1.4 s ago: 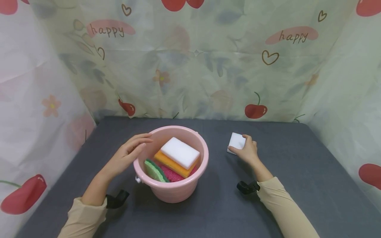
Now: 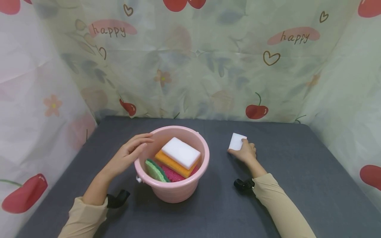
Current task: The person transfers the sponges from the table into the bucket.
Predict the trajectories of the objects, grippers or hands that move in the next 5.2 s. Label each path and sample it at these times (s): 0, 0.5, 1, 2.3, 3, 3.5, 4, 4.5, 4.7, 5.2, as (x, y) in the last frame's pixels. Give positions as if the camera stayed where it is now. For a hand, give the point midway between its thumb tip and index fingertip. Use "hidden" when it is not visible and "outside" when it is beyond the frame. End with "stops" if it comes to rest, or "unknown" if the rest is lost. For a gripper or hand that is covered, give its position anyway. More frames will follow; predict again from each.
white rectangular sponge: (237, 144) (239, 143) (241, 140) (237, 133) (234, 130) (232, 130) (225, 129) (217, 130) (213, 131) (203, 137)
right hand: (235, 144) (238, 143) (240, 141) (238, 136) (235, 134) (233, 134) (227, 136) (221, 138) (218, 139) (208, 145)

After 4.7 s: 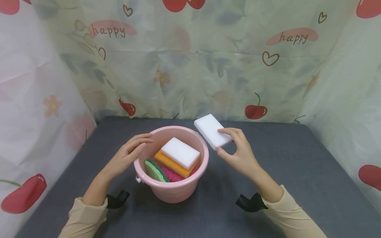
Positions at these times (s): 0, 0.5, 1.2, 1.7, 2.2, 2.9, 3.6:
white rectangular sponge: (213, 132) (202, 137) (190, 143) (182, 148) (175, 151) (168, 157) hidden
right hand: (217, 139) (208, 145) (197, 152) (191, 156) (185, 159) (178, 163) unknown

